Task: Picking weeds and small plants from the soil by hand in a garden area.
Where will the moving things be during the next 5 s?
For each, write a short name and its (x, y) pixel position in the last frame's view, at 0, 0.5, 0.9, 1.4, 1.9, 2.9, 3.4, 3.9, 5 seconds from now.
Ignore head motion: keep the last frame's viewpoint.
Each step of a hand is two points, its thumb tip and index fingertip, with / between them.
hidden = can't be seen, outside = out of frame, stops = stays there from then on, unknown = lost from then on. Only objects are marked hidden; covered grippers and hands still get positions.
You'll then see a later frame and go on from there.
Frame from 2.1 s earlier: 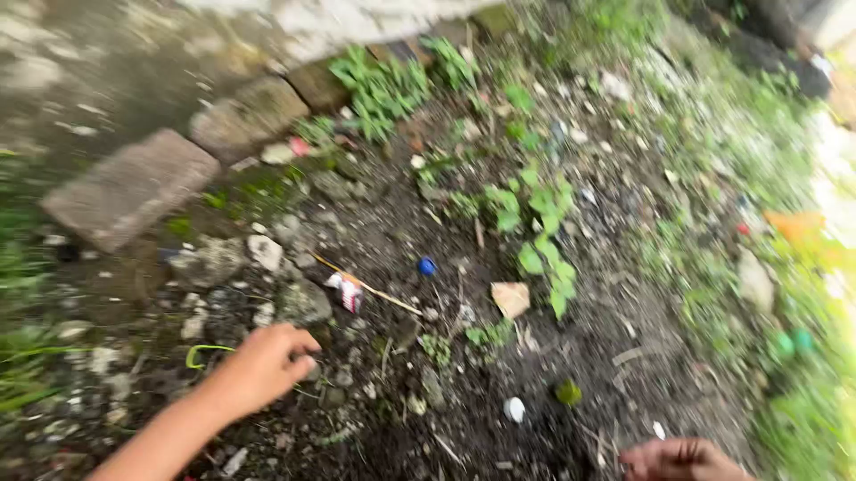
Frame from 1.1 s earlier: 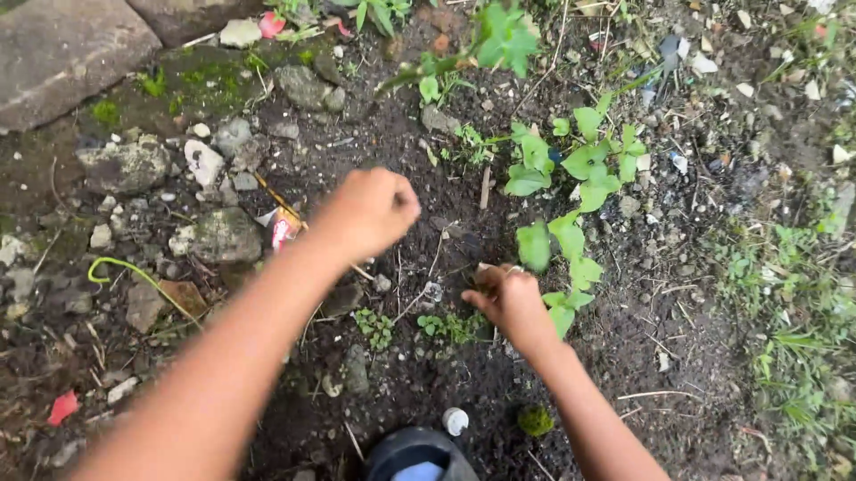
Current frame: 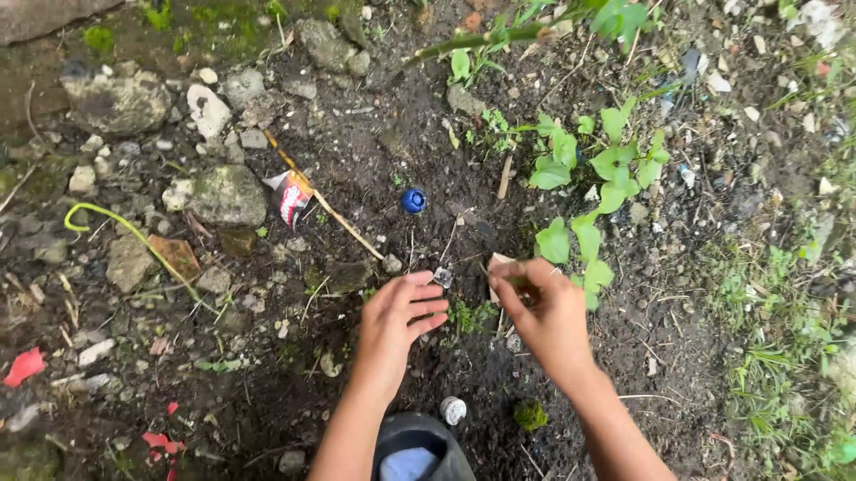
bunch of green weeds: hidden (381, 300) (390, 317) (405, 311) (419, 314) (418, 322) (378, 340) (353, 377) (343, 378)
small leafy weed clump: (471, 317) (450, 304) (466, 308) (466, 308) (473, 294) hidden hidden hidden hidden
left hand: (408, 277)/(431, 275) (368, 269)/(392, 271) (392, 281)/(414, 284) (405, 283)/(423, 301) (417, 287)/(436, 300) (415, 282)/(433, 304) (354, 304)/(386, 312) (331, 338)/(355, 350) (323, 336)/(350, 349)
right hand: (492, 288)/(494, 283) (440, 310)/(446, 291) (478, 273)/(487, 270) (451, 311)/(466, 285) (475, 297)/(480, 292) (469, 316)/(477, 312) (412, 342)/(414, 331) (366, 300)/(371, 283) (369, 301)/(376, 292)

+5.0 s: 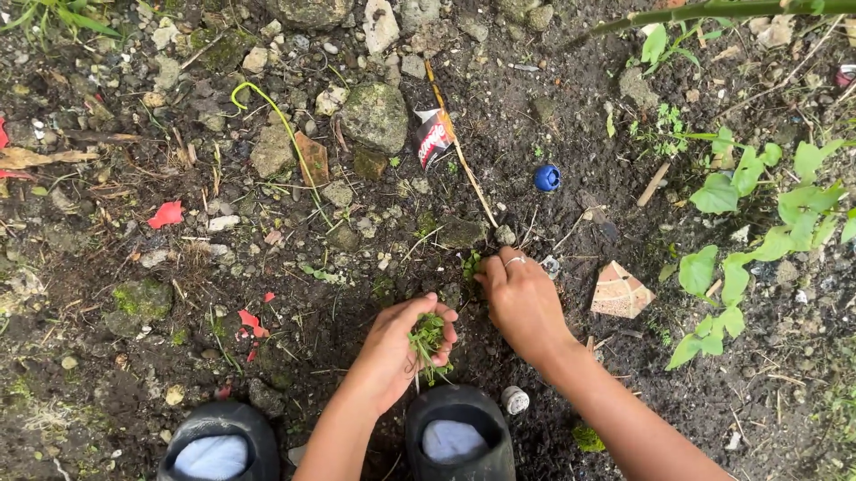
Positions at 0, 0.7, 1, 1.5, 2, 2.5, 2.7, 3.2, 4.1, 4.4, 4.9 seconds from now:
bunch of green weeds: (427, 341) (434, 357) (436, 358) (394, 358) (401, 356) (393, 358) (377, 370) (356, 367) (438, 359) (471, 353) (390, 376)
small weed with muddy roots: (472, 267) (544, 250) (553, 269) (639, 289) (620, 258) (427, 347) hidden hidden hidden hidden hidden
left hand: (430, 296)/(450, 318) (437, 315)/(456, 339) (437, 318)/(460, 339) (388, 319)/(421, 323) (395, 318)/(428, 323) (377, 321)/(413, 327) (371, 330)/(392, 340) (360, 324)/(371, 332) (453, 320)/(463, 329) (455, 316)/(478, 328) (382, 332)/(403, 345)
right hand: (479, 278)/(489, 272) (573, 244)/(580, 246) (565, 267)/(570, 270) (613, 288)/(599, 276) (633, 265)/(616, 253) (451, 343)/(450, 329) (434, 307)/(437, 290) (508, 280)/(506, 286) (574, 288)/(570, 289) (522, 338)/(520, 326) (392, 305)/(398, 283)

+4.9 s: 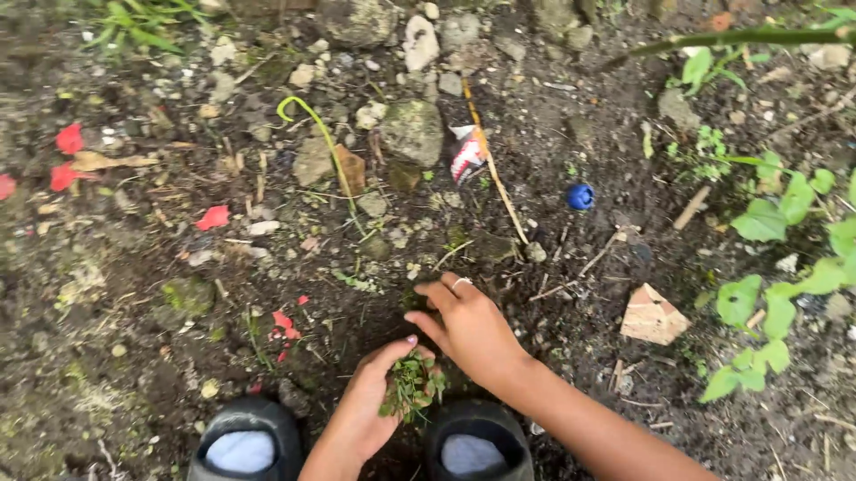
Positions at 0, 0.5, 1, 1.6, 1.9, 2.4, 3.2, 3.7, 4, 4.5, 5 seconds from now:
bunch of green weeds: (412, 385) (407, 383) (441, 345) (428, 355) (427, 350) (415, 329) (374, 356) (374, 344) (379, 341) stops
red and silver plastic wrapper: (468, 152) (468, 152) (468, 152) (478, 78) (457, 75) stops
left hand: (406, 341)/(426, 355) (402, 339)/(424, 353) (433, 305)/(462, 315) (406, 315)/(439, 320) (403, 313)/(436, 318) (394, 292)/(427, 298) (348, 321)/(379, 320) (348, 318)/(379, 314) (356, 310)/(392, 303) stops
right hand: (416, 316)/(422, 295) (548, 296)/(544, 310) (473, 347)/(463, 332) (438, 178)/(453, 168) (449, 178)/(463, 175) (441, 295)/(421, 284) (386, 259)/(380, 251) (384, 299)/(380, 288) (407, 359)/(399, 336) (467, 255)/(468, 242) (462, 257)/(460, 241)

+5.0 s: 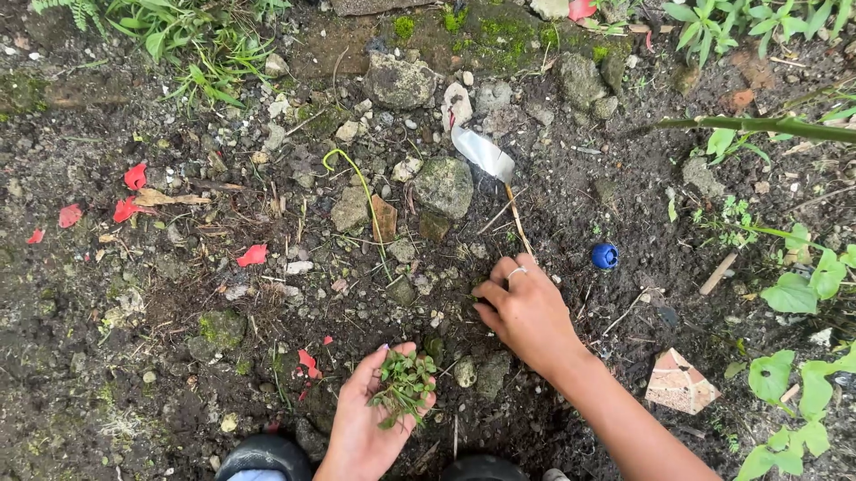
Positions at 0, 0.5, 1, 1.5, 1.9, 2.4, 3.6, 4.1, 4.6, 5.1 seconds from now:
bunch of green weeds: (404, 383) (405, 386) (440, 374) (448, 386) (441, 385) (455, 382) (543, 384) (530, 388) (530, 388) (542, 394)
fine-leaved weed sprig: (729, 222) (729, 222) (729, 222) (729, 222) (729, 222) (729, 222) (742, 249) (731, 256) (744, 259) (727, 260)
left hand: (379, 351)/(413, 350) (379, 352)/(414, 351) (417, 342)/(449, 339) (426, 350)/(459, 348) (419, 350)/(452, 349) (434, 344)/(469, 344) (529, 340)/(565, 353) (514, 345)/(549, 355) (516, 345)/(551, 355) (526, 349)/(564, 361)
right hand: (480, 309)/(479, 294) (480, 298)/(486, 288) (498, 346)/(496, 337) (504, 241)/(520, 246) (519, 242)/(532, 244) (592, 257)/(600, 262) (748, 244)/(762, 246) (758, 254)/(757, 249) (754, 257)/(758, 256) (729, 272)/(734, 265)

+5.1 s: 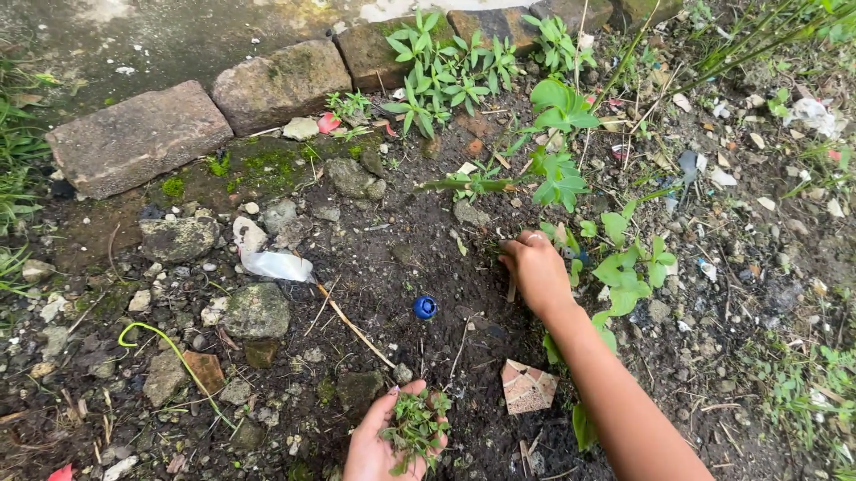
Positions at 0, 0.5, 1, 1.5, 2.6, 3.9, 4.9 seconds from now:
bunch of green weeds: (416, 425) (410, 425) (401, 424) (379, 433) (406, 427) (438, 441) (410, 408)
fine-leaved weed sprig: (502, 250) (520, 275) hidden hidden hidden hidden hidden
narrow-leaved weed: (483, 179) (483, 179) (483, 179) (493, 186) (452, 325) hidden hidden
left hand: (389, 392)/(423, 386) (384, 396)/(416, 387) (375, 387)/(407, 380) (345, 400)/(379, 392) (377, 391)/(407, 381) (420, 394)/(445, 388) (388, 369)/(411, 363)
right hand: (503, 258)/(504, 251) (509, 270)/(510, 274) (418, 406)/(399, 379) (476, 199)/(488, 185) (491, 328)/(492, 318) (526, 404)/(540, 364) outside/(543, 472)

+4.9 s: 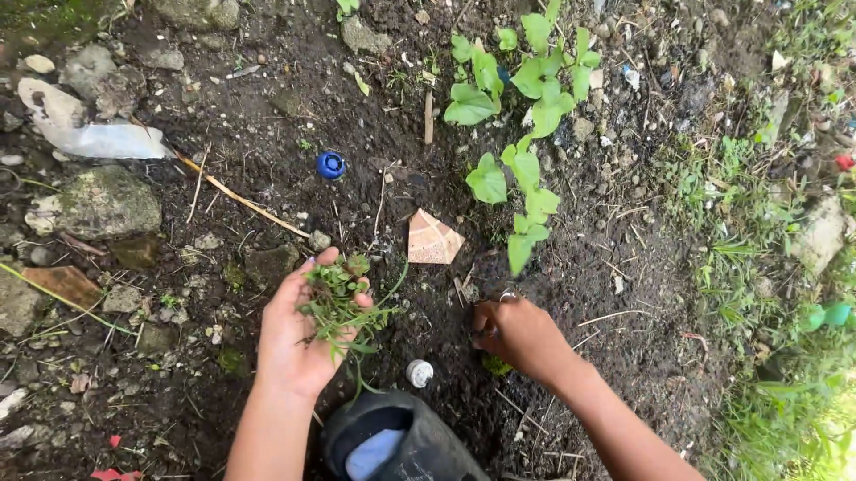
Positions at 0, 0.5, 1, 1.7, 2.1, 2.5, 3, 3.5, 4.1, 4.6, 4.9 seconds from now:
bunch of green weeds: (340, 302) (362, 306) (332, 293) (332, 296) (335, 296) (333, 298) (368, 314) (358, 335) (173, 407) (133, 455) (137, 457)
left hand: (306, 267)/(333, 256) (334, 267)/(360, 260) (299, 258)/(324, 247) (297, 263)/(324, 251) (298, 264)/(324, 251) (298, 264)/(324, 250) (335, 277)/(359, 268) (314, 294)/(344, 282) (112, 393)/(134, 360) (64, 454)/(80, 419) (64, 460)/(77, 425)
right hand: (479, 340)/(482, 328) (495, 326)/(489, 321) (496, 329)/(496, 323) (420, 319)/(420, 309) (422, 319)/(422, 307) (421, 310)/(422, 301) (480, 275)/(483, 277) (371, 333)/(352, 318) (269, 406)/(259, 369) (226, 384)/(207, 362) (194, 307)/(183, 303)

